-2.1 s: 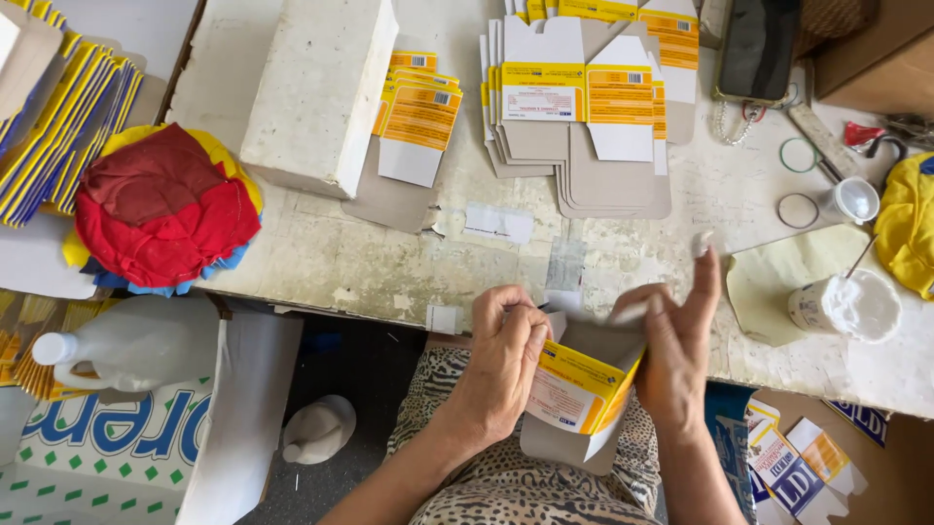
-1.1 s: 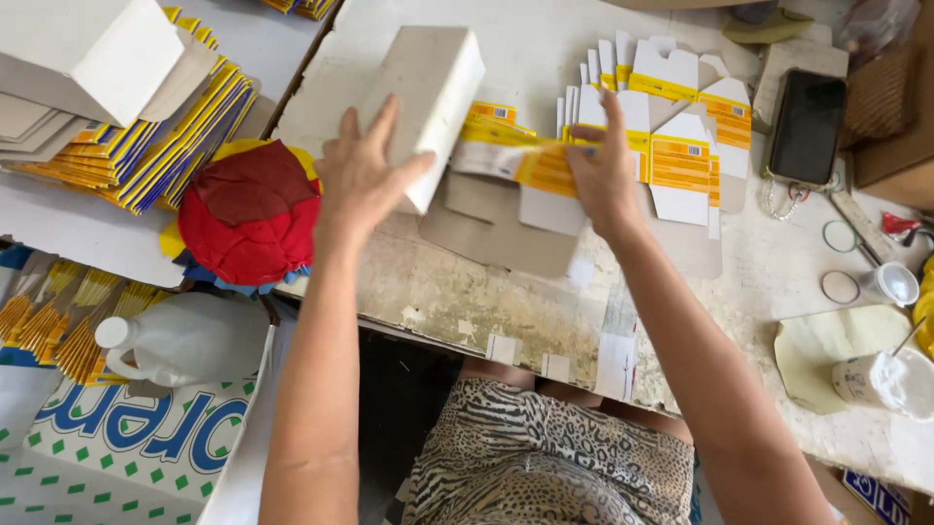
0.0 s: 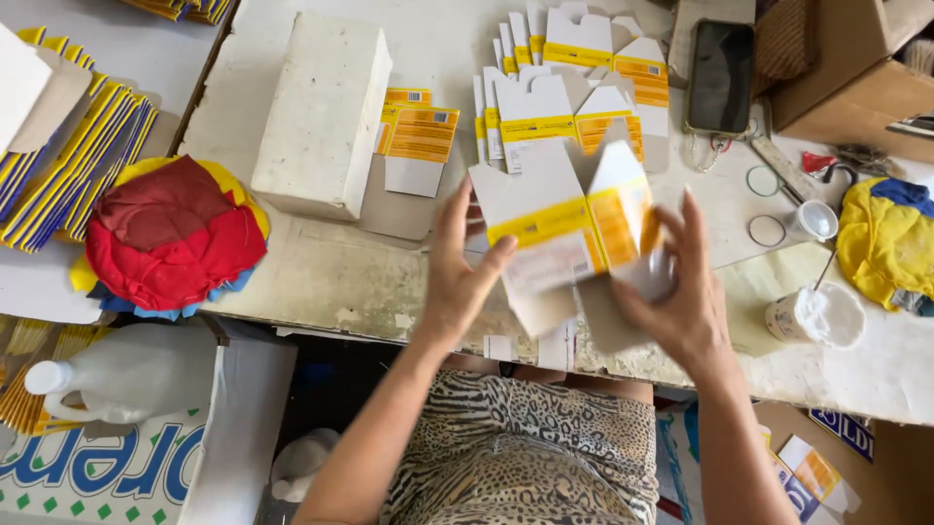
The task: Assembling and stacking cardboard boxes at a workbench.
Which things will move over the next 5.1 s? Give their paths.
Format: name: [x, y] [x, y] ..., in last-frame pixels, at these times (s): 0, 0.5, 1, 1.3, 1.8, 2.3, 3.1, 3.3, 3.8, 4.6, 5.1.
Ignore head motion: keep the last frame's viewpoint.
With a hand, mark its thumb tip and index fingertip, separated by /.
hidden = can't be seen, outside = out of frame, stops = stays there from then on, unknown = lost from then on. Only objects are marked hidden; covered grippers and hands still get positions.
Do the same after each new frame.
yellow and white cardboard carton: [575, 241] [598, 334] [583, 334] [592, 331] [572, 334] [573, 339] [567, 343] [554, 338] [549, 349] [528, 333] [474, 159]
left hand: [513, 242]/[478, 173] [573, 283]/[588, 307] [545, 308]/[542, 274] [539, 307]/[522, 239] [539, 328]/[528, 278] [549, 346]/[523, 284] [550, 347]/[517, 309] [544, 347]/[509, 309] [511, 322]/[513, 301] [485, 306]/[484, 296] [359, 170]/[298, 101]
right hand: [618, 286]/[696, 194] [668, 306]/[709, 259] [612, 323]/[669, 271] [620, 317]/[683, 253] [901, 370]/[849, 317] [664, 303]/[651, 281] [565, 309]/[529, 276] [585, 313]/[545, 286] [563, 341]/[599, 289] [584, 299]/[616, 227] [517, 122]/[551, 52]

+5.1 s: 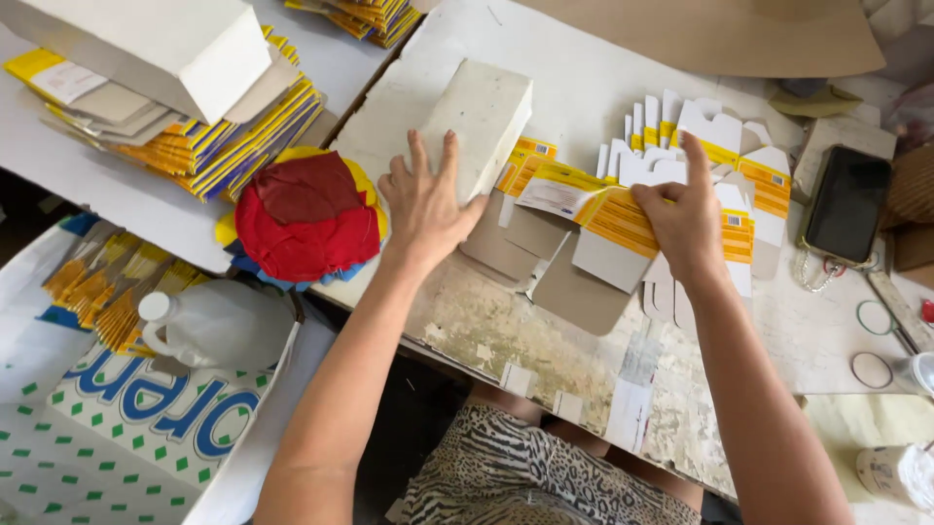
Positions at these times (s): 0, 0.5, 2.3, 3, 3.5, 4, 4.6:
yellow and white cardboard carton: [591, 216] [528, 196] stops
yellow and white cardboard carton: [715, 233] [715, 233] [655, 401] [586, 376] [573, 384] [563, 390] [598, 346]
white rectangular block: [470, 139] [475, 143] [457, 160] stops
blue translucent plastic case: hidden hidden [837, 41] [837, 41] [819, 29] [824, 88] [863, 101]
left hand: [476, 199]/[442, 128] [487, 209]/[475, 147] [614, 363]/[607, 287] [539, 372]/[489, 324] unknown
right hand: [636, 191]/[687, 135] [585, 181]/[642, 111] [699, 394]/[813, 350] [758, 110]/[840, 30] [801, 68]/outside [863, 115]/[900, 21] outside

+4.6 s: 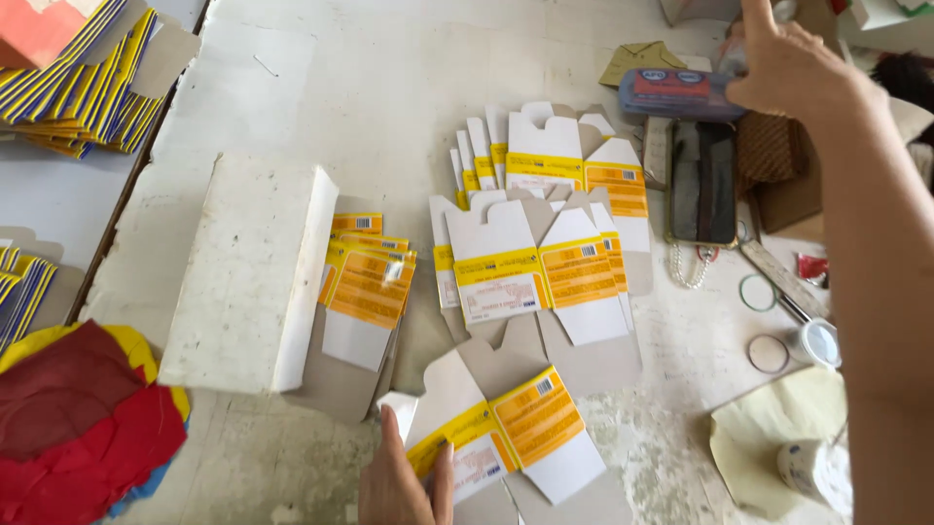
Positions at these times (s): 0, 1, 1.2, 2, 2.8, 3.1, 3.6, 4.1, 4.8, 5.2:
yellow and white cardboard carton: [493, 433] [532, 509] [522, 498] [526, 521] outside outside outside [482, 506] [359, 278] [368, 303]
white rectangular block: [251, 274] [251, 274] [251, 274] [251, 274] [251, 274] [251, 274] [251, 274] [251, 274] [254, 261] [268, 285]
blue translucent plastic case: [680, 95] hidden hidden hidden hidden hidden hidden hidden [658, 138] hidden
left hand: [448, 455]/[384, 412] [482, 477]/[466, 423] [476, 476]/[476, 435] outside/[478, 456] outside/[468, 489] [475, 503]/[467, 494] outside [415, 482]/[408, 455] [294, 318]/[253, 261] [360, 340]/[301, 297]
right hand: [750, 97]/outside [642, 509]/[695, 428] [882, 519]/[868, 474] [639, 476]/[602, 450] [552, 478]/[513, 469] [530, 499]/[556, 453] [631, 467]/[677, 411] [535, 458]/[567, 359] [391, 236]/[418, 172] [560, 319]/[617, 237]

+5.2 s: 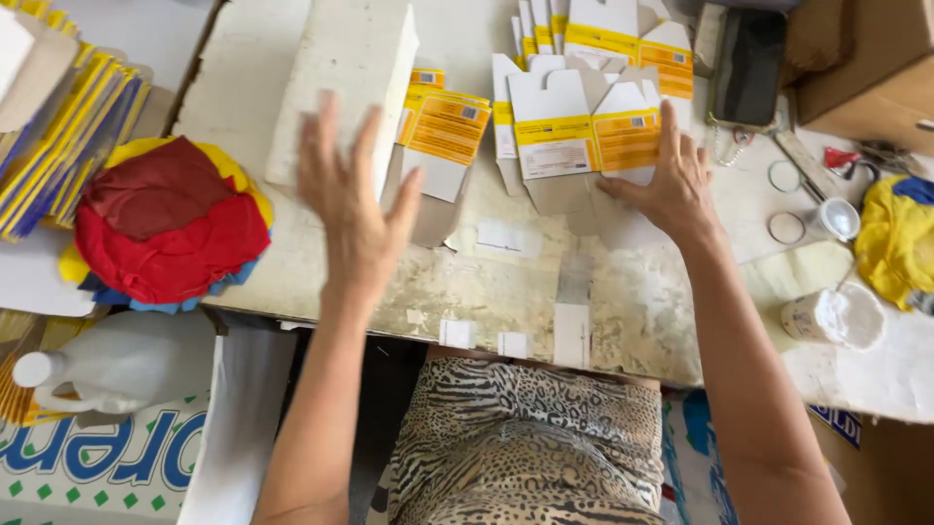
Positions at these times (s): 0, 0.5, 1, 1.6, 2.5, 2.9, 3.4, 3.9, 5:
yellow and white cardboard carton: [593, 146] [616, 254] [604, 340] [568, 336] [572, 332] [576, 332] [572, 334] [570, 336] [573, 361]
left hand: [426, 173]/[379, 114] [576, 233]/[564, 188] [597, 310]/[598, 299] [564, 318]/[561, 299] [525, 314]/[524, 266] [566, 346]/[532, 279] [564, 350]/[532, 280] [556, 349]/[519, 306] [528, 316]/[524, 317]
right hand: [604, 190]/[674, 102] [686, 296]/[764, 218] [656, 288]/[675, 244] [625, 299]/[675, 251] [886, 352]/[853, 307] [691, 315]/[675, 289] [673, 304]/[639, 289] [572, 296]/[536, 260] [631, 301]/[674, 252]

